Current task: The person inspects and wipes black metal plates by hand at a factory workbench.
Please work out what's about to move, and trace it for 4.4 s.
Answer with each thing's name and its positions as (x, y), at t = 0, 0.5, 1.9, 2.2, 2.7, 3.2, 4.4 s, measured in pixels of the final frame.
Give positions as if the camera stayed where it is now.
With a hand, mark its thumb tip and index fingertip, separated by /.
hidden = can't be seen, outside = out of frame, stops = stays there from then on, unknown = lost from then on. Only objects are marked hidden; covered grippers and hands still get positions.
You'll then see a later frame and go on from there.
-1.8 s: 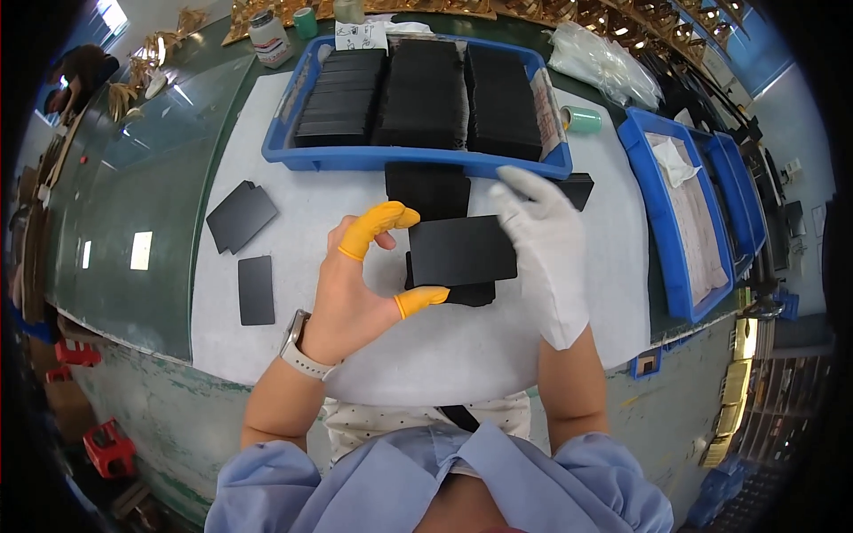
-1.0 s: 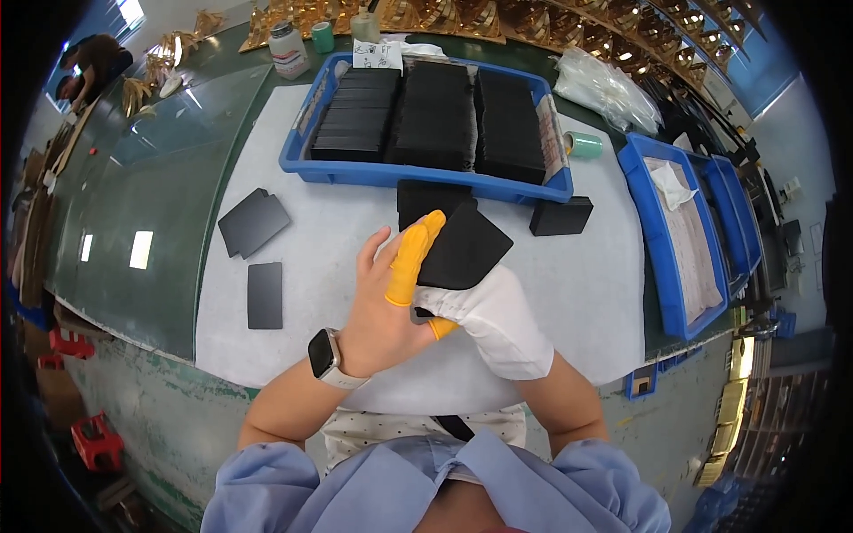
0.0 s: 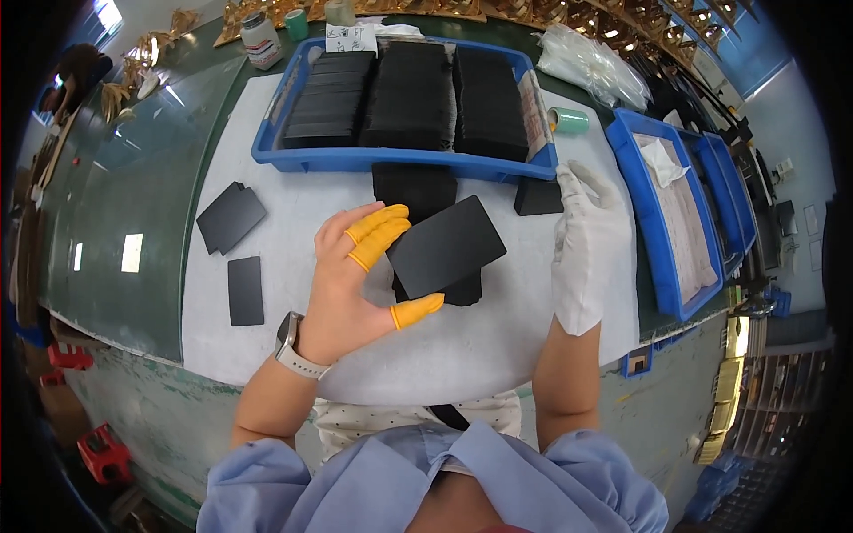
black metal plate: (445, 248) (462, 276) (449, 235) (446, 232) (437, 201) (417, 207) (416, 206)
left hand: (419, 292)/(403, 223) (433, 308)/(426, 240) (404, 280)/(386, 214) unknown
right hand: (547, 170)/(555, 163) (459, 203)/(468, 175) (509, 173)/(502, 160) (482, 187)/(488, 163) (460, 199)/(467, 194) (440, 201)/(453, 212) (443, 189)/(448, 226)

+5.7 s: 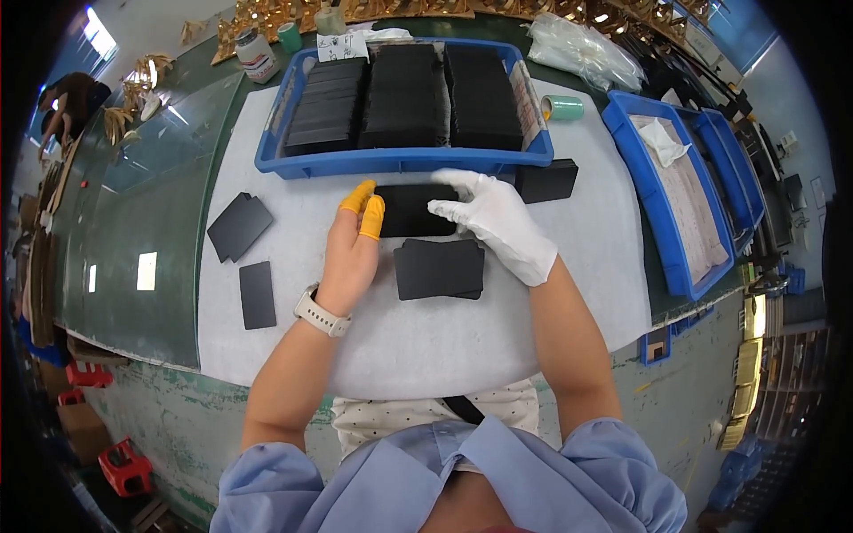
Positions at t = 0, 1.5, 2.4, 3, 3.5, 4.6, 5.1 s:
stack of black metal plates: (414, 211) (468, 126) hidden hidden hidden hidden hidden
black metal plate: (439, 269) (439, 269) (432, 270) (436, 269) (436, 261) (424, 255) (418, 253)
left hand: (367, 196)/(357, 177) (359, 202)/(365, 191) (417, 301)/(411, 232) (421, 308)/(418, 237) (416, 292)/(410, 227) (410, 287)/(399, 219) (405, 284)/(388, 222)
right hand: (425, 200)/(431, 176) (464, 144)/(485, 127) (484, 148)/(486, 140) (483, 162)/(485, 157) (487, 161)/(489, 159) (440, 221)/(452, 171) (430, 285)/(419, 191)

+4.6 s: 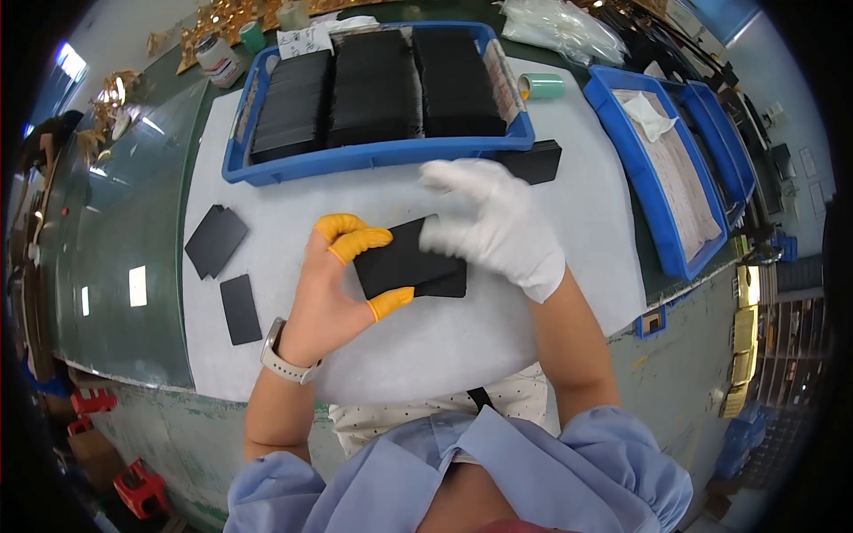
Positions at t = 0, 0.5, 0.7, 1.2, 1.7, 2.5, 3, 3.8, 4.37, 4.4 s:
small stack of black metal plates: (533, 163) (533, 163) (533, 163) (520, 160) (562, 184) (556, 190) stops
black metal plate: (404, 257) (400, 255) (401, 254) (406, 254) (400, 264) (410, 266) (396, 253) (395, 242) (422, 257) (424, 256)
left hand: (392, 292)/(374, 221) (387, 288)/(363, 225) (386, 287)/(361, 226) (390, 288)/(364, 228) (398, 286)/(373, 227) (408, 300)/(378, 232) (400, 287)/(354, 195) (418, 295)/(358, 198) (406, 291)/(383, 208) (407, 292)/(388, 212)
right hand: (417, 222)/(427, 166) (412, 289)/(392, 191) (412, 289)/(392, 193) (488, 166)/(555, 116) (538, 178)/(569, 141) (472, 158)/(473, 140) (460, 182)/(487, 136) (389, 247)/(390, 220) (421, 211)/(424, 195) (433, 201)/(433, 188)

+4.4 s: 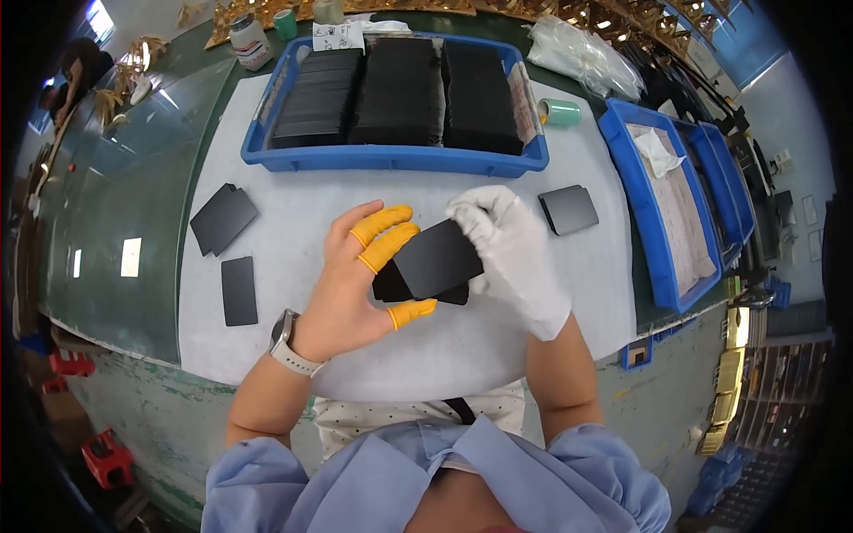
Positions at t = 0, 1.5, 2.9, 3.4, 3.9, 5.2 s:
black metal plate: (437, 257) (407, 197) (383, 178) stops
black metal plate: hidden (409, 272) (406, 225) (430, 246) (410, 214) (421, 263)
left hand: (408, 294)/(402, 213) (386, 306)/(382, 234) (386, 269)/(356, 194) (396, 284)/(374, 194) (414, 296)/(359, 188) (408, 302)/(403, 234)
right hand: (446, 208)/(446, 196) (432, 184)/(438, 183) (464, 183)/(467, 157) (450, 188)/(466, 158) (404, 235)/(411, 183) (413, 232)/(451, 162)

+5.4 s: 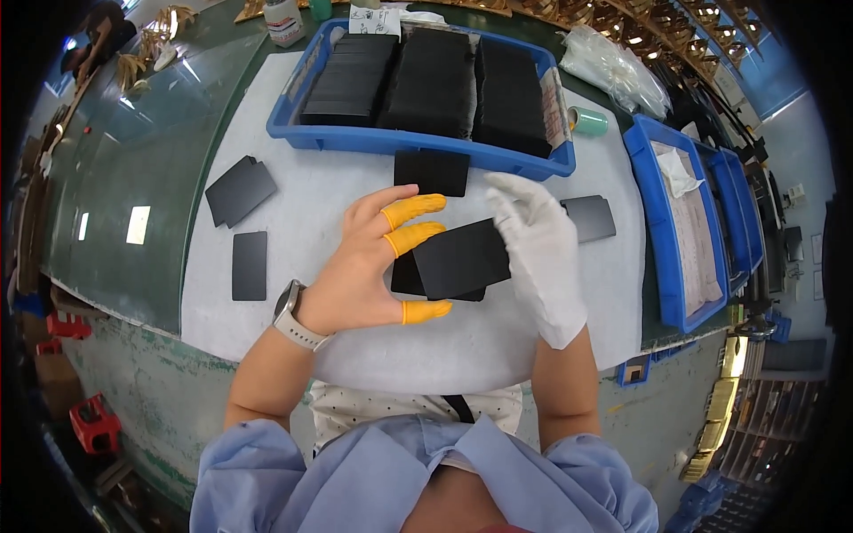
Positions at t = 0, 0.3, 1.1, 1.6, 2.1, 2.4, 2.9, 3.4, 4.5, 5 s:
black metal plate: (462, 259) (466, 251) (429, 180) (435, 175) stops
black metal plate: hidden hidden (439, 267) (432, 249) (428, 219) (448, 251) (451, 219) (455, 225) (468, 248) (462, 232)
left hand: (427, 299)/(433, 230) (428, 295)/(434, 216) (402, 297)/(407, 224) (401, 286)/(399, 216) (407, 261)/(383, 192) (416, 287)/(409, 215) (411, 271)/(375, 161) (446, 286)/(428, 192) (416, 284)/(424, 215) (413, 280)/(422, 207)
right hand: (465, 204)/(478, 170) (469, 205)/(459, 185) (454, 171)/(472, 182) (495, 148)/(495, 165) (522, 165)/(530, 145) (492, 177)/(499, 155) (457, 228)/(454, 169) (400, 267)/(397, 246) (531, 167)/(537, 154) (501, 174)/(503, 171)

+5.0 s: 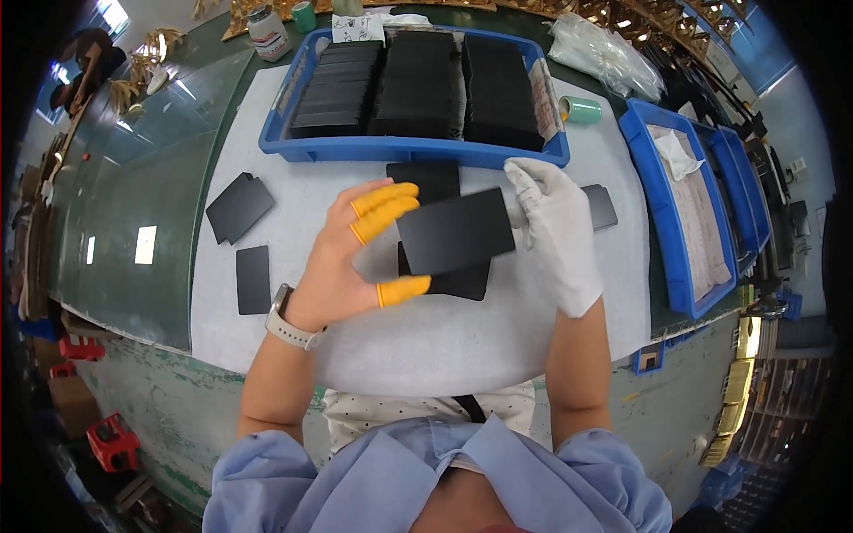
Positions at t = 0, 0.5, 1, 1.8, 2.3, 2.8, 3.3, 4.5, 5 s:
black metal plate: (456, 232) (424, 189) (422, 206) (365, 196) (381, 192) (398, 189) (418, 185) (408, 174) (408, 174)
black metal plate: hidden (442, 274) (442, 274) (442, 274) (442, 274) (442, 274) (442, 274) (428, 270) (426, 255)
left hand: (411, 283)/(414, 209) (356, 183)/(349, 159) (347, 182)/(356, 166) (334, 171)/(342, 158) (364, 170)/(372, 161) (396, 172)/(401, 165) (367, 173)/(363, 160) (397, 305)/(393, 236) (396, 292)/(384, 225)
right hand: (492, 170)/(496, 166) (447, 175)/(456, 169) (446, 175)/(451, 163) (397, 191)/(415, 185) (384, 183)/(399, 181) (402, 181)/(406, 181) (454, 188)/(451, 179) (471, 168)/(465, 163) (478, 161)/(474, 156)

